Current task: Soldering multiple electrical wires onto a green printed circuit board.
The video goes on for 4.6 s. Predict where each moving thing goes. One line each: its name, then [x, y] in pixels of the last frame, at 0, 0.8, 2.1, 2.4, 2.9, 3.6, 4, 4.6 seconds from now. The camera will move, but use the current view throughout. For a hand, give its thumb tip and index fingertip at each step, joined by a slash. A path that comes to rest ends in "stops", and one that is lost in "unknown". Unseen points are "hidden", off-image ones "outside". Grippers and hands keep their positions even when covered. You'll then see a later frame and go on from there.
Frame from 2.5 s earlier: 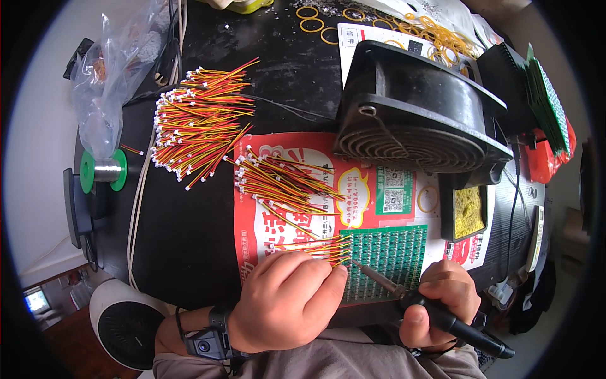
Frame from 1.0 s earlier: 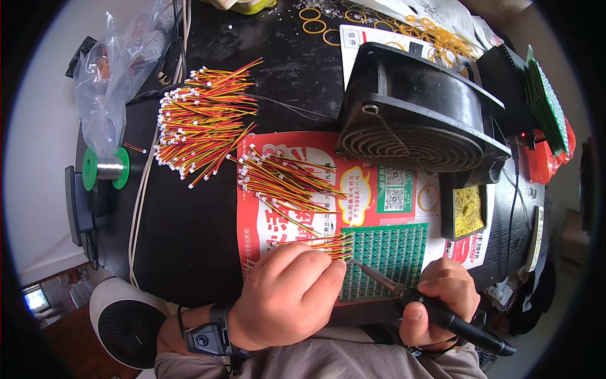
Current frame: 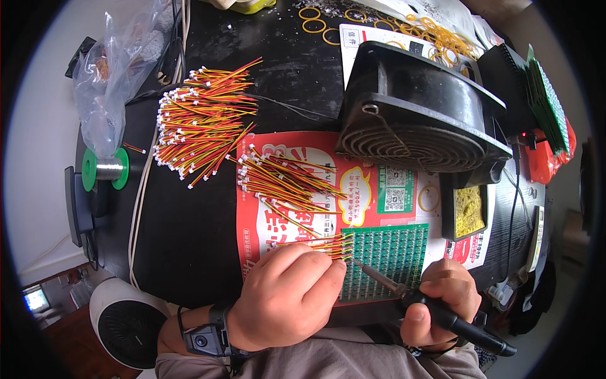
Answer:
red and yellow wire with white connector: [289, 218] [295, 220] [289, 256] [307, 272] [338, 279] hidden hidden hidden
left hand: [328, 274]/[341, 264] [264, 217]/[274, 210] [274, 241]/[279, 231] [309, 264]/[307, 263] [332, 277]/[340, 275] [324, 279]/[340, 271] [327, 277]/[342, 268] [329, 277]/[342, 267]
right hand: [398, 306]/[429, 285] [418, 301]/[441, 283] [415, 301]/[440, 281] [414, 300]/[439, 281] [414, 303]/[440, 283] [408, 306]/[435, 286] [400, 307]/[430, 286] [396, 305]/[427, 286]

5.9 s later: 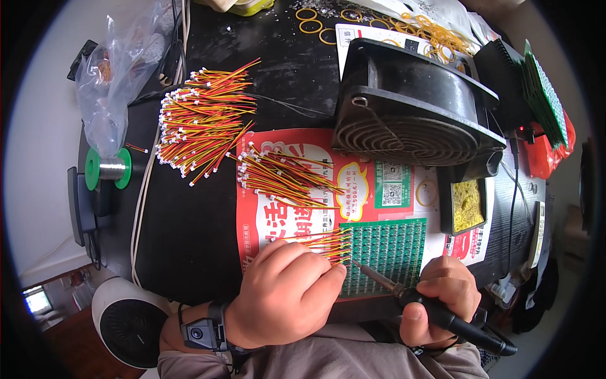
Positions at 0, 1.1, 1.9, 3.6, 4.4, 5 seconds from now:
black soldering iron: [430, 306] [430, 308] [430, 308] [450, 307] stops
green printed circuit board: [383, 258] [383, 258] [383, 258] [382, 239] stops
left hand: [328, 278]/[341, 271] [328, 276]/[339, 269] [328, 274]/[337, 269] [334, 268]/[319, 255] [264, 207]/[263, 199] [256, 211]/[263, 206]
right hand: [396, 303]/[424, 284] [398, 304]/[425, 285] [394, 304]/[422, 285] [428, 311]/[456, 288] [433, 312]/[455, 286] [427, 312]/[454, 286]

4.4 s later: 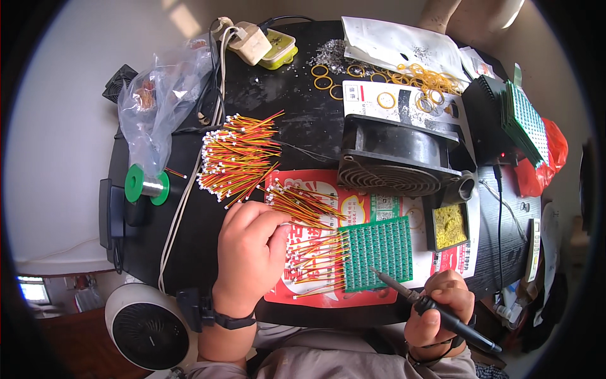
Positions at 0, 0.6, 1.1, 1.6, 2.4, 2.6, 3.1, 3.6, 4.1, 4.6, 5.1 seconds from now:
black soldering iron: [436, 310] [433, 309] [434, 310] [435, 310] [432, 308] [436, 288] [433, 283] [437, 280] [440, 283] [438, 285] [422, 297]
red and yellow wire with white connector: [308, 226] [305, 227] [304, 228] [302, 226] [282, 257] [302, 256] [293, 249] [292, 250] [324, 275] [333, 282] [325, 270]
left hand: [285, 228]/[285, 221] [279, 231]/[285, 227] [282, 230]/[289, 222] [279, 234]/[286, 230] [310, 267]/[304, 259] [315, 266]/[317, 256] [302, 252]/[305, 245] [300, 252]/[304, 247] [319, 273]/[321, 272] [326, 282]/[332, 278] [321, 270]/[323, 262]

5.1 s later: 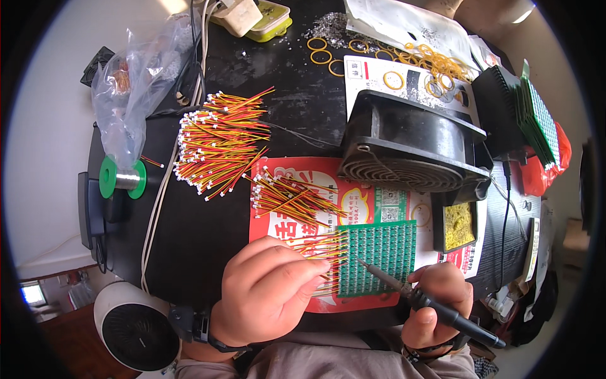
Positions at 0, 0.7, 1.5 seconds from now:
red and yellow wire with white connector: [324, 276] [340, 277] hidden
left hand: [318, 274]/[320, 266] [329, 284]/[343, 275] [327, 280]/[340, 270]
right hand: [411, 314]/[434, 284] [400, 313]/[429, 287] [394, 308]/[421, 287]

